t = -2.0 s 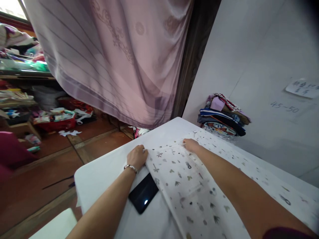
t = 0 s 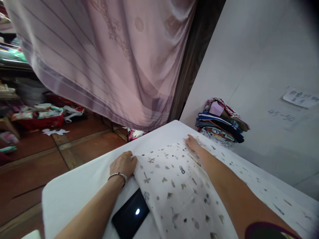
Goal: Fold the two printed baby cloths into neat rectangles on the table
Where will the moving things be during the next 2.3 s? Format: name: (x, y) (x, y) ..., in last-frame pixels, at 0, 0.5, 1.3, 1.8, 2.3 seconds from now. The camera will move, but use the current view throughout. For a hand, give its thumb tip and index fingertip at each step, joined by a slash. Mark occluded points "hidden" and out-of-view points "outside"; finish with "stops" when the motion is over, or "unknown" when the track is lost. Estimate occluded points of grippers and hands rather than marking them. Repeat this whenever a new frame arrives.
white printed baby cloth: (212, 193) (225, 191) (224, 193) (223, 197) (222, 199)
right hand: (186, 140)/(189, 135) (172, 165)/(172, 156) (163, 149)/(161, 151) (161, 161)/(159, 154) (162, 151)/(159, 152)

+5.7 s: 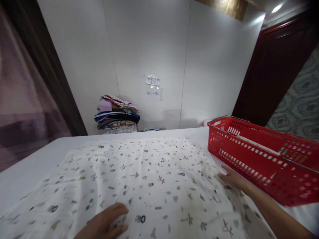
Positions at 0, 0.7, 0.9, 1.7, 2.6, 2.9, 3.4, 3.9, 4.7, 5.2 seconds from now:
white printed baby cloth: (142, 189) (144, 170) (141, 174) (135, 194) (135, 195) (135, 196) (135, 195) (137, 189) (141, 172) (145, 168)
left hand: (121, 227)/(127, 215) (155, 167)/(156, 167) (164, 157)/(164, 159) (154, 153)/(164, 155) (159, 163)/(159, 159) (163, 161)/(164, 158) (164, 159)/(164, 158) (167, 152)/(168, 150) (168, 145)/(170, 138) (165, 136)/(165, 138)
right hand: (218, 174)/(221, 167) (189, 143)/(187, 136) (178, 159)/(171, 155) (161, 163)/(160, 159) (169, 156)/(168, 158) (165, 164)/(166, 166) (164, 165)/(164, 166) (168, 161)/(165, 158) (192, 134)/(191, 133) (194, 133)/(194, 133)

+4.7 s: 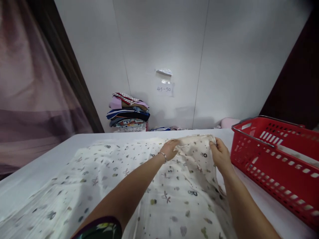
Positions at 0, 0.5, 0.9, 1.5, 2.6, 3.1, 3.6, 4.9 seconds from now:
white printed baby cloth: (142, 186) (146, 181) (149, 180) (149, 177) (142, 187) (141, 194) (142, 194) (142, 191)
left hand: (178, 151)/(180, 143) (175, 140)/(175, 142) (178, 143)/(178, 145) (175, 143)/(176, 144) (174, 144)/(174, 143) (164, 145)/(164, 138) (159, 149)/(161, 144) (151, 135)/(154, 133)
right hand: (211, 142)/(208, 140) (213, 141)/(212, 140) (218, 139)/(213, 142) (211, 141)/(214, 136) (219, 140)/(223, 133) (224, 139)/(229, 132) (226, 139)/(231, 132) (223, 123)/(224, 119)

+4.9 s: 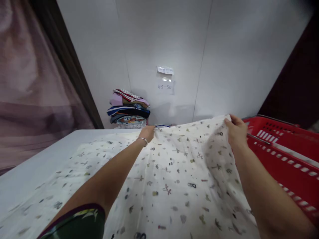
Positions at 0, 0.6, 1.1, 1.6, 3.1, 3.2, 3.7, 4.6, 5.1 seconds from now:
white printed baby cloth: (145, 183) (149, 175) (150, 174) (148, 175) (144, 184) (144, 184) (143, 178) (146, 175) (146, 182)
left hand: (152, 131)/(155, 129) (155, 126)/(157, 125) (159, 129)/(160, 130) (161, 136)/(163, 135) (114, 173)/(115, 168) (124, 167)/(125, 162) (149, 140)/(151, 139) (147, 134)/(147, 134) unknown
right hand: (223, 120)/(224, 116) (218, 118)/(217, 116) (209, 126)/(209, 123) (202, 139)/(207, 130) (215, 161)/(213, 157) (205, 155)/(202, 151) (183, 140)/(181, 139) (182, 135)/(181, 134) (180, 128)/(181, 129)

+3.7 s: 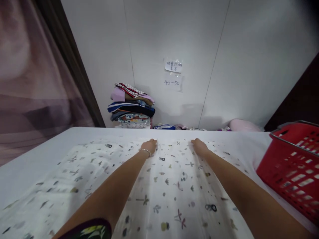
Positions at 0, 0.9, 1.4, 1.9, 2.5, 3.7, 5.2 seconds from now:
white printed baby cloth: (147, 193) (150, 189) (150, 198) (150, 190) (150, 186) (152, 179) (151, 181)
left hand: (155, 145)/(157, 143) (153, 137)/(153, 137) unknown
right hand: (195, 146)/(192, 145) (194, 139)/(192, 138) (193, 131)/(193, 132) (193, 138)/(191, 135) (195, 142)/(191, 138) (228, 147)/(226, 147) (224, 145)/(226, 144)

